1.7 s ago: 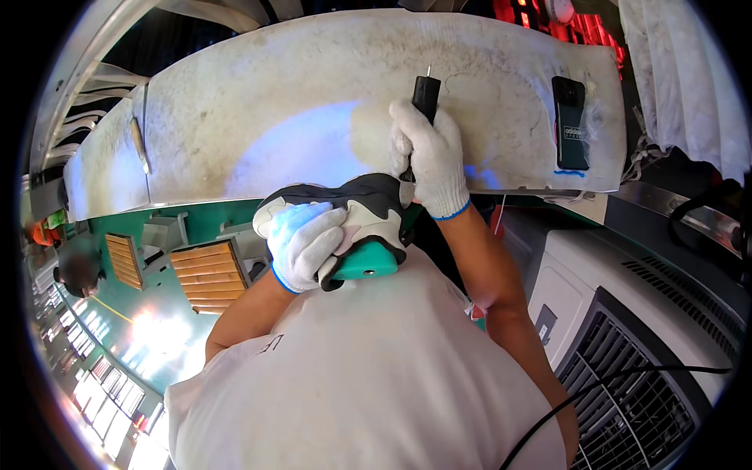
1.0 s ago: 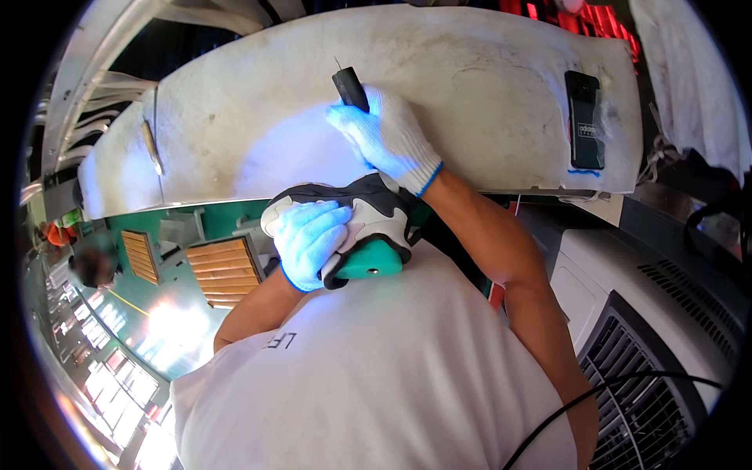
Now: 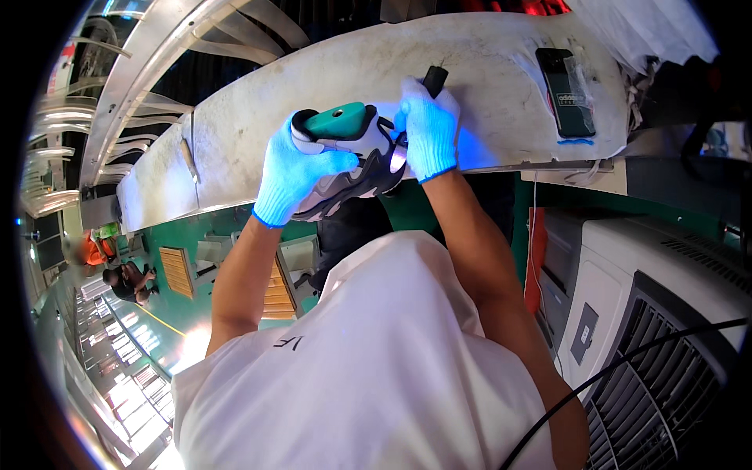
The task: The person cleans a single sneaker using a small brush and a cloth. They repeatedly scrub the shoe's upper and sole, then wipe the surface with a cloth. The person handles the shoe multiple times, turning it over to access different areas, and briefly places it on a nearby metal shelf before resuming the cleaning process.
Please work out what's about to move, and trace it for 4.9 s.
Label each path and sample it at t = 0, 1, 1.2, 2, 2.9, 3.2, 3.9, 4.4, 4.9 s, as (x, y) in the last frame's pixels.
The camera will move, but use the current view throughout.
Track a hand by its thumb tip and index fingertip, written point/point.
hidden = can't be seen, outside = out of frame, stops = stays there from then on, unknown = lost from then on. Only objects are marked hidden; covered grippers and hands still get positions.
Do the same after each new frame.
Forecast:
white and black sneaker on a green last: (350, 159) (346, 113) (347, 112) (350, 111) outside hidden hidden hidden hidden
black-handled scraper tool: (419, 113) (423, 150) (410, 149) (471, 96) (479, 118) stops
left hand: (352, 160)/(328, 126) (337, 156)/(324, 99) (337, 153)/(323, 95) (344, 142)/(331, 104) (296, 139)/(281, 126) (301, 141)/(290, 133) (305, 134)/(296, 127) (295, 142)/(286, 137) (303, 145)/(294, 141)
right hand: (407, 82)/(404, 97) (407, 147)/(420, 136) (398, 146)/(411, 138) (456, 85)/(474, 82) outside unknown

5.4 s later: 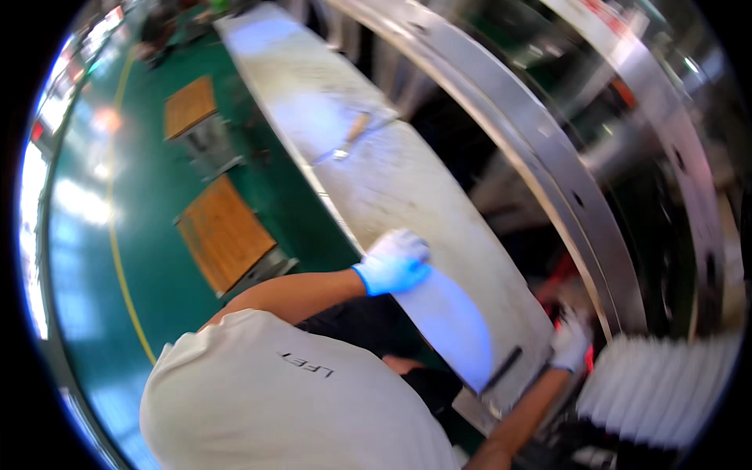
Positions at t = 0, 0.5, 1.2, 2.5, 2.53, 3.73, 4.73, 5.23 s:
black-handled scraper tool: (501, 374) (509, 369) (520, 362) (511, 374) stops
white sneaker upper on a green last: (571, 303) (499, 293) (455, 315) (497, 282) (497, 282) (480, 345) (456, 344) (459, 342)
black sole with pink tread: hidden hidden (675, 277) (499, 336) (497, 336) (461, 399) (435, 391) (441, 392)
left hand: (424, 270)/(421, 259) (479, 326)/(504, 274) (662, 330)/(671, 312) (486, 319)/(493, 275) (482, 321)/(490, 278) (471, 375)/(485, 354) (427, 398)/(419, 380) (434, 396)/(428, 379)
right hand: (573, 314)/(571, 310) (500, 341)/(527, 339) (507, 351)/(519, 353) (446, 352)/(470, 346) (446, 353)/(466, 348) (474, 402)/(499, 390) (424, 393)/(445, 393) (432, 391)/(452, 395)

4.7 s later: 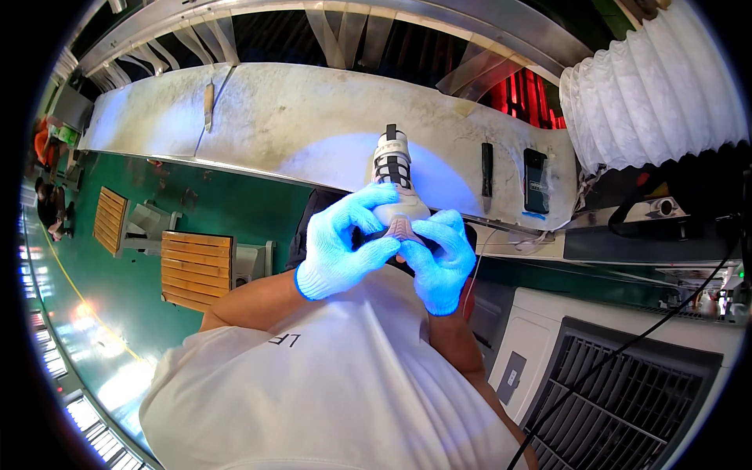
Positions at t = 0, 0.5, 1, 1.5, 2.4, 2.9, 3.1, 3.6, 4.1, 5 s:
white sneaker upper on a green last: (395, 179) (397, 176) (389, 178) (389, 172) (376, 162) (375, 160) (369, 157) (365, 150) (356, 151) (358, 138)
black sole with pink tread: (401, 230) (407, 227) (405, 236) (391, 217) (375, 203) (376, 200) (370, 195) (368, 182) (362, 178) (352, 172)
left hand: (397, 242)/(372, 230) (402, 235)/(379, 222) (394, 227)/(400, 197) (393, 226)/(397, 184) (371, 200)/(365, 167) (369, 197)/(364, 166) (363, 191)/(360, 161) (367, 180)/(360, 146) (352, 181)/(351, 146) (360, 174)/(351, 135)
right hand: (398, 242)/(412, 225) (403, 234)/(419, 222) (383, 234)/(429, 191) (374, 217)/(423, 175) (345, 204)/(397, 169) (347, 209)/(397, 176) (344, 203)/(392, 166) (347, 203)/(399, 162) (344, 196)/(390, 154) (334, 183)/(380, 137)

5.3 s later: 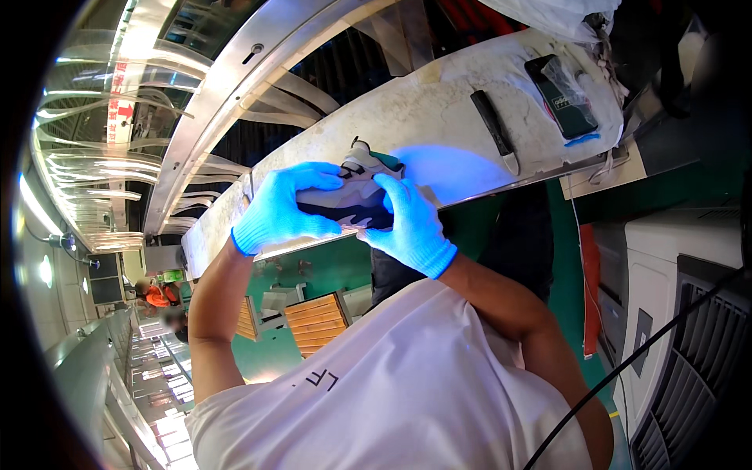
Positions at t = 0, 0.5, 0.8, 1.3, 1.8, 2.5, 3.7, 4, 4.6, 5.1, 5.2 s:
white sneaker upper on a green last: (360, 182) (357, 182) (360, 181) (348, 177) (355, 170) (419, 173) (346, 233) (371, 216) (382, 221) stops
black sole with pink tread: (355, 215) (352, 214) (353, 214) (350, 211) (339, 210) (454, 174) (342, 274) (372, 293) (397, 284) (394, 284) (387, 273)
left hand: (338, 233)/(337, 183) (333, 233)/(335, 188) (336, 233)/(337, 188) (331, 216)/(333, 172) (366, 198)/(344, 193) (433, 230)/(420, 211) (356, 305)/(339, 292) (374, 296)/(364, 284) (415, 297)/(387, 263) (416, 299)/(389, 262) (412, 295)/(386, 253)
right hand: (363, 232)/(378, 176) (361, 233)/(376, 174) (366, 232)/(385, 172) (354, 226)/(366, 167) (353, 228)/(361, 170) (442, 214)/(448, 176) (325, 305)/(339, 249) (368, 321)/(357, 262) (395, 299)/(388, 265) (386, 303)/(373, 260) (380, 306)/(373, 254)

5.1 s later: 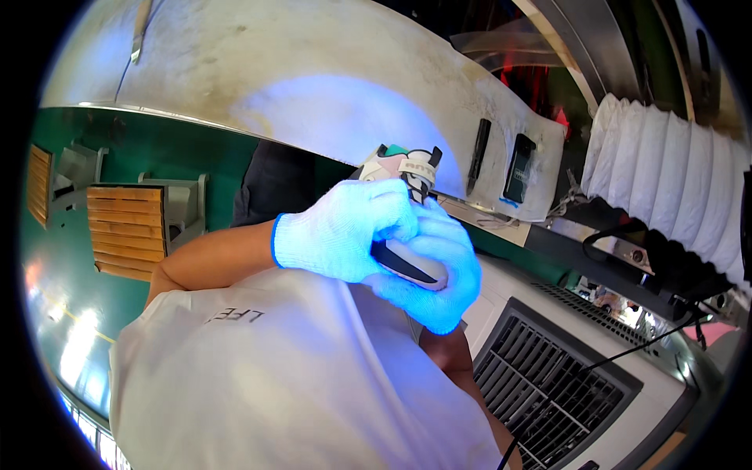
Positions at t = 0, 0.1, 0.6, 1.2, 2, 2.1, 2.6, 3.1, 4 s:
white sneaker upper on a green last: (403, 182) (404, 187) (399, 180) (409, 123) (416, 133) (418, 132) (424, 133) (421, 127) (453, 115)
black sole with pink tread: (397, 263) (387, 246) (394, 256) (414, 185) (403, 171) (402, 169) (413, 169) (391, 168) (469, 145)
left hand: (397, 280)/(393, 235) (391, 273)/(386, 219) (379, 262)/(372, 231) (410, 197)/(433, 171) (377, 178)/(392, 157) (378, 175)/(391, 151) (389, 179)/(405, 142) (408, 158)/(418, 131) (455, 162)/(470, 100)
right hand: (370, 279)/(408, 236) (368, 282)/(411, 229) (372, 287)/(416, 223) (402, 203)/(438, 166) (401, 190)/(433, 154) (401, 189)/(434, 153) (409, 184)/(442, 152) (426, 151)/(436, 131) (504, 134)/(479, 100)

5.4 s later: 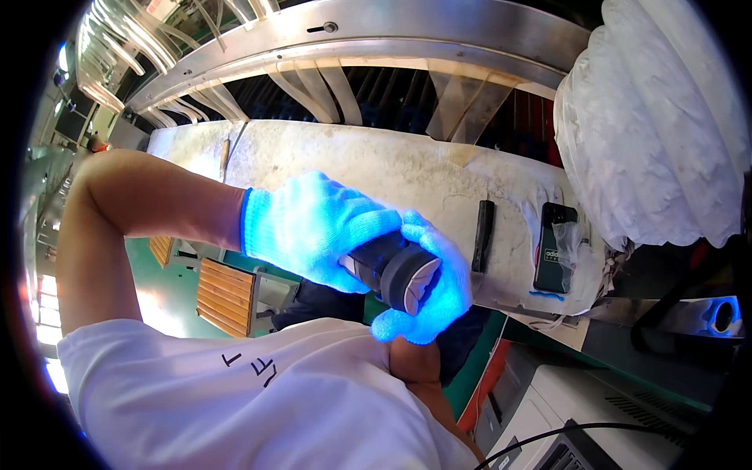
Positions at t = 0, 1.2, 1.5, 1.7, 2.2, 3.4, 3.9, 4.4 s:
black-handled scraper tool: (483, 240) (483, 240) (483, 240) (484, 230) (388, 228) (362, 228) (351, 221) (357, 241)
white sneaker upper on a green last: (370, 256) (390, 276) (332, 266) (319, 246) (316, 231) (310, 228) (313, 225) (316, 219)
black sole with pink tread: (410, 280) (407, 307) (322, 312) (317, 288) (316, 266) (311, 267) (310, 264) (321, 253)
left hand: (360, 282)/(405, 221) (370, 296)/(415, 245) (335, 330)/(314, 244) (315, 303)/(295, 223) (312, 290)/(310, 210) (317, 289)/(313, 217) (313, 286)/(306, 212) (322, 265)/(302, 185)
right hand: (372, 314)/(417, 235) (382, 333)/(453, 262) (368, 293)/(432, 251) (465, 226)/(503, 204) (410, 179)/(397, 188) (419, 174)/(376, 194) (346, 178)/(338, 201) (381, 199)/(357, 218)

